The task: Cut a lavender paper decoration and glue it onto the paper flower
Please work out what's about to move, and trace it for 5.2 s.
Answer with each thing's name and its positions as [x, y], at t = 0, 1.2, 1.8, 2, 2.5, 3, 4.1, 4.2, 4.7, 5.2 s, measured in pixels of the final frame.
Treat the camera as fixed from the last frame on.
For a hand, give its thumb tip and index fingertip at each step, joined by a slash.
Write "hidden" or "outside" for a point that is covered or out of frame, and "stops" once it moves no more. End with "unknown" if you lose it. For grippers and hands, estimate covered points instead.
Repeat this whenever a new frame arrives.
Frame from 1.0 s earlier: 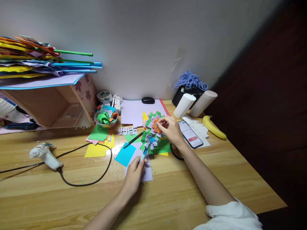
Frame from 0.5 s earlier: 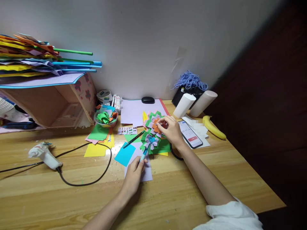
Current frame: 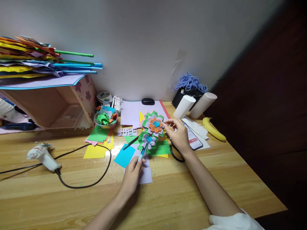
layered paper flower on a blue stem: [151, 134] [142, 129] [143, 130] [144, 130] [145, 130] [153, 135] [153, 134] [153, 134] [139, 126] [141, 128]
left hand: [144, 159]/[145, 163] [139, 154]/[140, 157] [140, 155]/[141, 158] [140, 155]/[141, 158] [142, 156]/[142, 159] [147, 161]/[147, 167] [148, 161]/[146, 164] [147, 160]/[147, 165] [138, 153]/[138, 156] [139, 155]/[139, 159]
right hand: [165, 125]/[164, 124] [159, 141]/[158, 141] [155, 148]/[154, 149] [156, 147]/[156, 149] [160, 139]/[161, 140] [161, 132]/[161, 133] [188, 138]/[183, 129] [188, 138]/[184, 129] [157, 141]/[156, 142] [151, 144]/[151, 146]

